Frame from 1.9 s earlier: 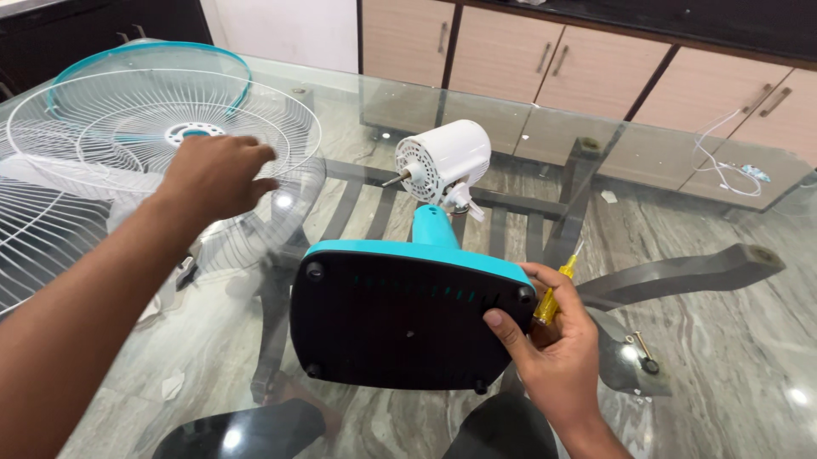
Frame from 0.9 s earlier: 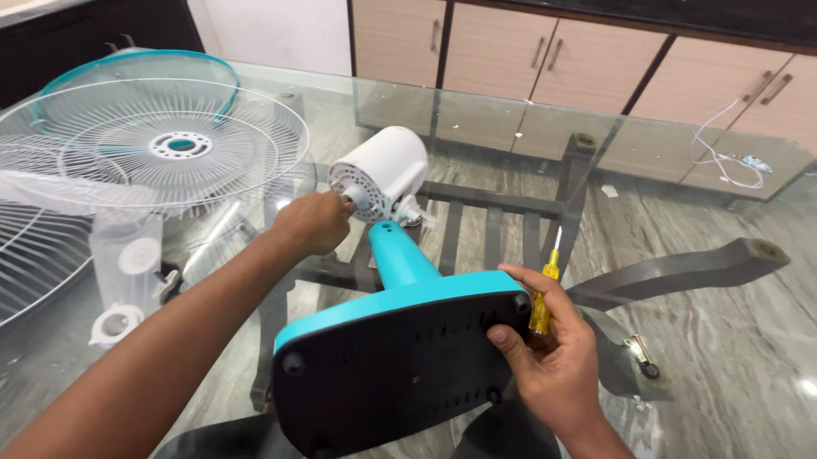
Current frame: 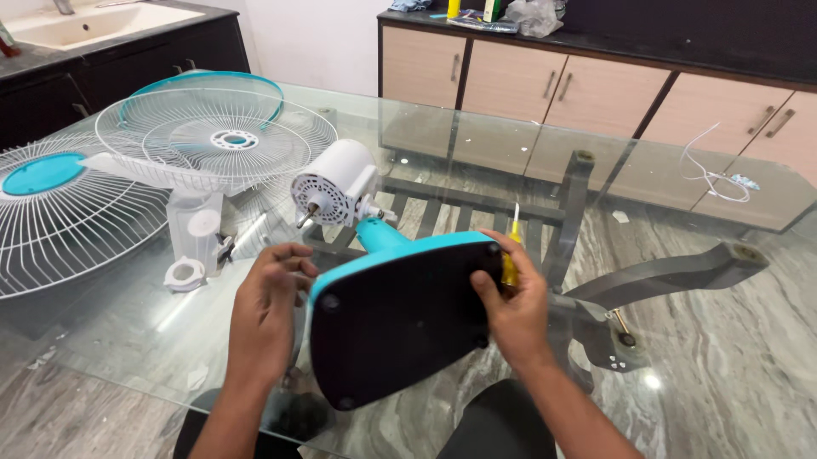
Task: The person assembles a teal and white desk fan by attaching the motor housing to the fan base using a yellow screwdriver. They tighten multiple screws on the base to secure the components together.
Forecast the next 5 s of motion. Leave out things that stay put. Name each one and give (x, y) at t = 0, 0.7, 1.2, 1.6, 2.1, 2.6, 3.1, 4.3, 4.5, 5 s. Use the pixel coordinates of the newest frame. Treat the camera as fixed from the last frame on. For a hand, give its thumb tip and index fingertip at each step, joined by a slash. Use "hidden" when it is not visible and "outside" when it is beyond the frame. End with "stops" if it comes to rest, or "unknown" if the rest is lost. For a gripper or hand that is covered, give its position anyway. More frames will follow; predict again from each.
teal and white desk fan body: (389, 287) (327, 275) (310, 259) (304, 257) stops
yellow screwdriver: (512, 249) (508, 229) (467, 243) (458, 241) (450, 240) (447, 240) (446, 239) stops
left hand: (287, 263)/(309, 255) (430, 256)/(435, 218) (402, 223)/(400, 197) (396, 220)/(395, 194) (397, 216)/(393, 195) (396, 216)/(390, 195) (397, 215)/(390, 195) (395, 213)/(389, 194) stops
right hand: (468, 272)/(480, 235) (493, 235)/(496, 203) (457, 229)/(448, 224) (450, 225)/(437, 227) (442, 227)/(432, 224) (440, 226)/(429, 224) (441, 224)/(428, 223) (430, 224)/(424, 221) (427, 226)/(422, 219) (422, 234)/(421, 226)

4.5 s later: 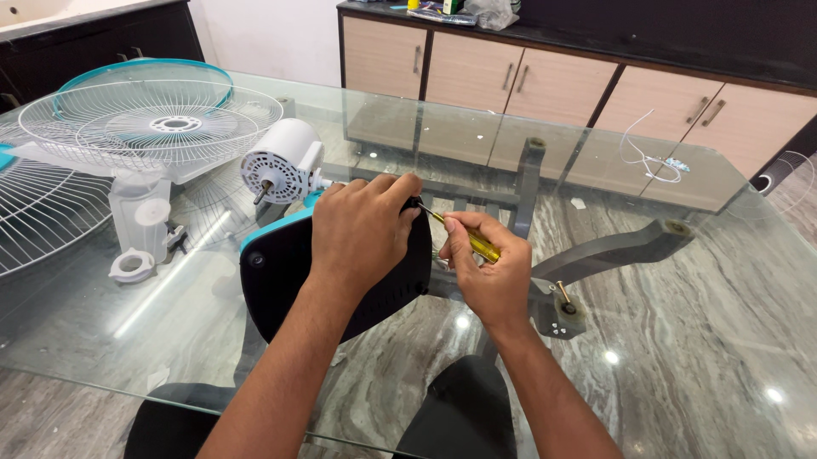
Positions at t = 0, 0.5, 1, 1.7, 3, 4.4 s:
yellow screwdriver: (465, 236) (461, 238) (467, 235) (462, 235) (459, 224) (444, 226)
right hand: (448, 225)/(443, 218) (442, 233)/(442, 225) (453, 222)/(461, 231) (441, 229)/(446, 218) (449, 229)/(477, 220) (446, 238)/(463, 239)

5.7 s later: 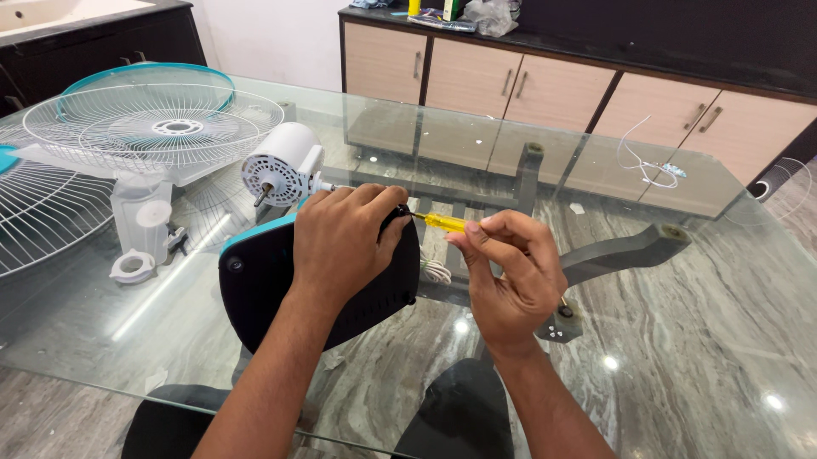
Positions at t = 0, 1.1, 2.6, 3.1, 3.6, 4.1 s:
right hand: (455, 236)/(465, 234) (450, 239)/(469, 234) (468, 225)/(475, 216) (457, 232)/(476, 209) stops

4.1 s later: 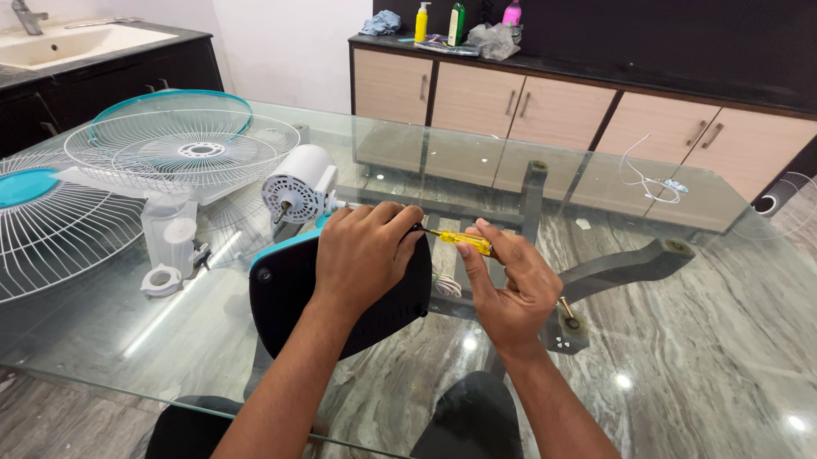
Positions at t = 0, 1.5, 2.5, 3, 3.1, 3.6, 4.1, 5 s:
right hand: (462, 246)/(480, 220) (464, 249)/(484, 247) (483, 238)/(496, 228) (465, 245)/(477, 226) (464, 244)/(471, 223) (444, 252)/(460, 232) (441, 253)/(457, 238) (467, 235)/(473, 221)

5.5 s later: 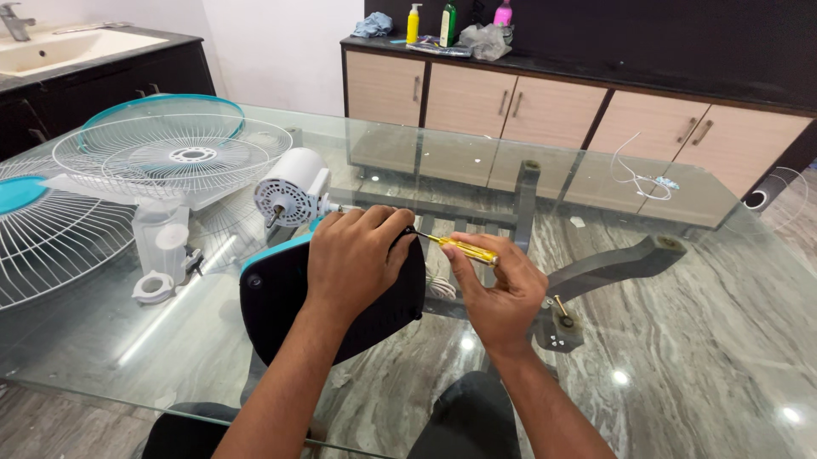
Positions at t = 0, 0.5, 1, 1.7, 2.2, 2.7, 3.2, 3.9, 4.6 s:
yellow screwdriver: (462, 247) (445, 254) (470, 231) (465, 237) (462, 245) (460, 249) (448, 245) (447, 245) (448, 236)
right hand: (448, 248)/(457, 233) (428, 260)/(445, 239) (470, 229)/(471, 221) (460, 238)/(464, 230) (449, 244)/(456, 232) (446, 249)/(460, 228) (442, 256)/(460, 227) (446, 258)/(464, 237) (465, 244)/(469, 232)

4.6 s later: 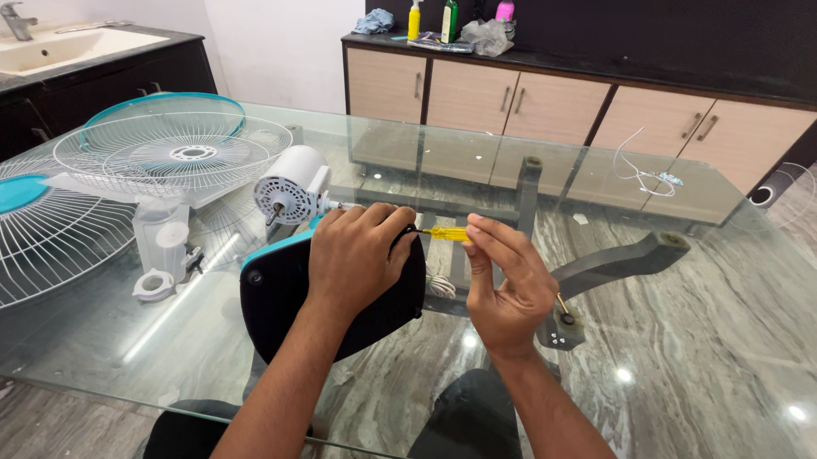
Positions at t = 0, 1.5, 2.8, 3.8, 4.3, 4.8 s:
yellow screwdriver: (449, 233) (448, 235) (452, 283) (449, 299) stops
left hand: (411, 236)/(407, 219) (409, 237)/(405, 219) (411, 237)/(408, 222) (407, 239)/(411, 224) (405, 241)/(414, 229) (410, 241)/(418, 233)
right hand: (466, 241)/(470, 229) (452, 247)/(462, 227) (431, 252)/(427, 247) (431, 255)/(412, 251) (429, 254)/(411, 248) (432, 250)/(418, 242)

